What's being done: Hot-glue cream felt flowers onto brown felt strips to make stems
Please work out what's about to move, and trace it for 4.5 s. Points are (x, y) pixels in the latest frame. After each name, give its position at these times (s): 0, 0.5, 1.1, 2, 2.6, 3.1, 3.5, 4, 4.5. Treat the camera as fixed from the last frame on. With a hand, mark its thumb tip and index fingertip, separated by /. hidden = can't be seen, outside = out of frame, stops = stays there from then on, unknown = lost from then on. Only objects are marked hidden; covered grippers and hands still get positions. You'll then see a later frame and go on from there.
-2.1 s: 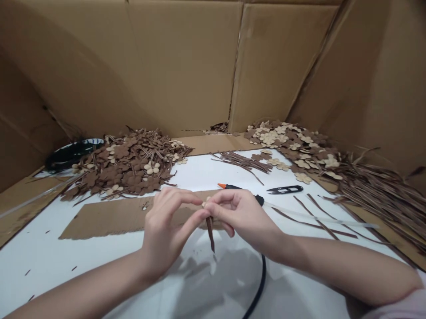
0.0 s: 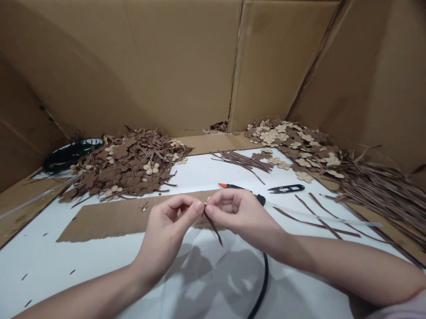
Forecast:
cream felt flower with brown stem: (206, 208) (206, 206) (213, 205) (202, 193) (204, 195) (206, 197) (206, 199) (201, 197) (200, 207)
left hand: (204, 203)/(205, 213) (201, 204)/(199, 218) (210, 205)/(214, 197) (207, 197)/(208, 201) (210, 203)/(212, 207) (212, 205)/(215, 211) (215, 206)/(213, 215) (206, 201)/(203, 216) (207, 207)/(204, 221)
right hand: (203, 208)/(208, 214) (203, 210)/(208, 215) (227, 170)/(230, 179) (214, 196)/(213, 204) (213, 196)/(212, 204) (214, 197)/(213, 205) (213, 201)/(213, 207) (211, 199)/(217, 208) (207, 212)/(216, 217)

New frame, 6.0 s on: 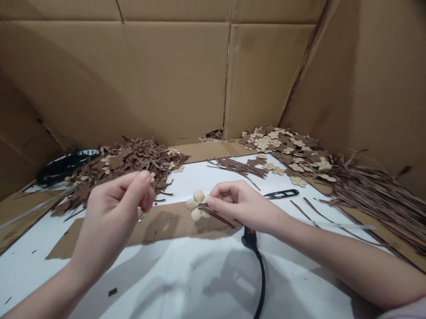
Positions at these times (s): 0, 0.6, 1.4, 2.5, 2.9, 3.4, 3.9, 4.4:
cream felt flower with brown stem: (198, 206) (197, 205) (191, 210) (195, 212) (192, 207) (189, 207) (198, 213) (187, 200)
right hand: (204, 201)/(211, 212) (203, 200)/(210, 210) (203, 208)/(212, 215) (201, 222)/(200, 210) (202, 223)/(200, 215) (205, 221)/(200, 214) (200, 212)/(200, 213) (206, 204)/(204, 200)

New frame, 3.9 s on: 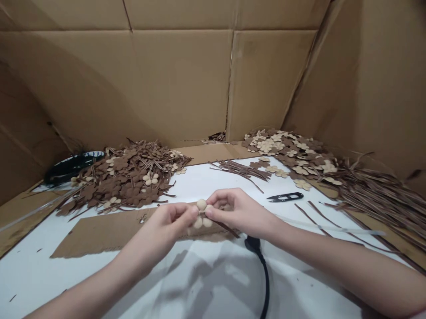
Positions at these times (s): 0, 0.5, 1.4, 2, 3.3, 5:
cream felt flower with brown stem: (202, 214) (190, 200) (158, 186) (149, 179) stops
left hand: (202, 209)/(196, 228) (196, 204)/(182, 219) (162, 188)/(152, 197) (150, 180)/(141, 189) (134, 173)/(134, 164) (140, 161)/(143, 157)
right hand: (203, 213)/(204, 214) (209, 205)/(207, 202) (222, 189)/(234, 212) (240, 225)/(257, 258) (250, 240)/(261, 268) unknown

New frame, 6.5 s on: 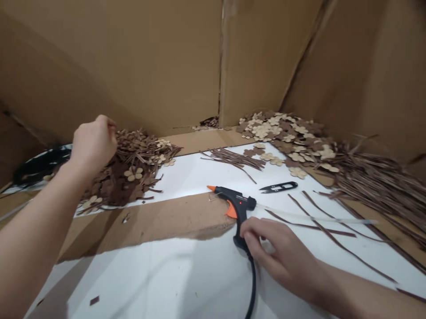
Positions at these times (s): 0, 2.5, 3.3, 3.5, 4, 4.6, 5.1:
left hand: (113, 131)/(114, 128) (178, 201)/(176, 211) (178, 199)/(177, 207) (177, 198)/(178, 200) (195, 188)/(199, 187) (192, 159)/(194, 153) (184, 177)/(178, 180)

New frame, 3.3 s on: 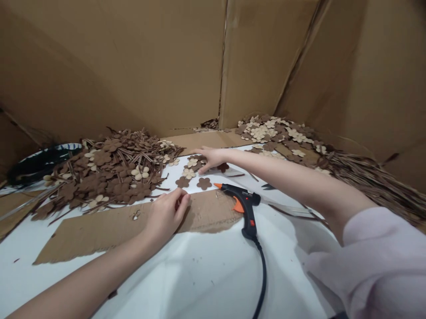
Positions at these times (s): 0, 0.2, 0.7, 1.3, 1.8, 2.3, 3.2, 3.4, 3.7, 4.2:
cream felt flower: (189, 173) (189, 173) hidden hidden (189, 172) (200, 198) stops
black and orange hot glue gun: (244, 198) (244, 198) (244, 198) (244, 198) (244, 198) (245, 199) (245, 197) (246, 194) (255, 192) (262, 187)
long cardboard strip: (136, 223) (136, 223) (136, 223) (136, 223) (136, 223) (136, 223) (136, 223) (136, 223) (161, 214) (164, 211)
left hand: (187, 196)/(185, 204) (186, 195)/(186, 197) (201, 186)/(204, 185) (197, 159)/(199, 153) (189, 176)/(183, 179) (197, 195)/(192, 205) (259, 236)/(245, 229) (254, 232)/(246, 231) (265, 237)/(253, 233) (211, 207)/(204, 189)
right hand: (199, 175)/(189, 154) (210, 168)/(204, 152) (228, 174)/(229, 173) (253, 184)/(259, 181) (243, 219)/(265, 229) (245, 220)/(267, 228) (247, 213)/(265, 229) (246, 211)/(261, 227) (250, 206)/(253, 216) (255, 197)/(256, 206)

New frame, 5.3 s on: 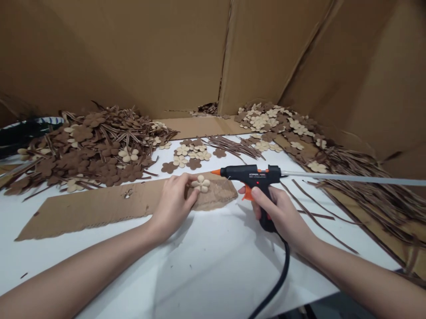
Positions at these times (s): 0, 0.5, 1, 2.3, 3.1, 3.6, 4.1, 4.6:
cream felt flower: (201, 183) (196, 181) (243, 194) (198, 183) stops
black and orange hot glue gun: (257, 179) (294, 166) (296, 164) (254, 195) (249, 193) stops
left hand: (197, 188)/(198, 184) (197, 184)/(197, 185) (243, 193)/(242, 199) (201, 187)/(204, 191) (203, 188)/(203, 193) stops
right hand: (248, 187)/(257, 210) (282, 175)/(268, 189) (282, 174)/(266, 178) (240, 211)/(236, 212) (236, 207)/(236, 214) (238, 206)/(237, 213) (240, 205)/(242, 215) (239, 205)/(244, 217)

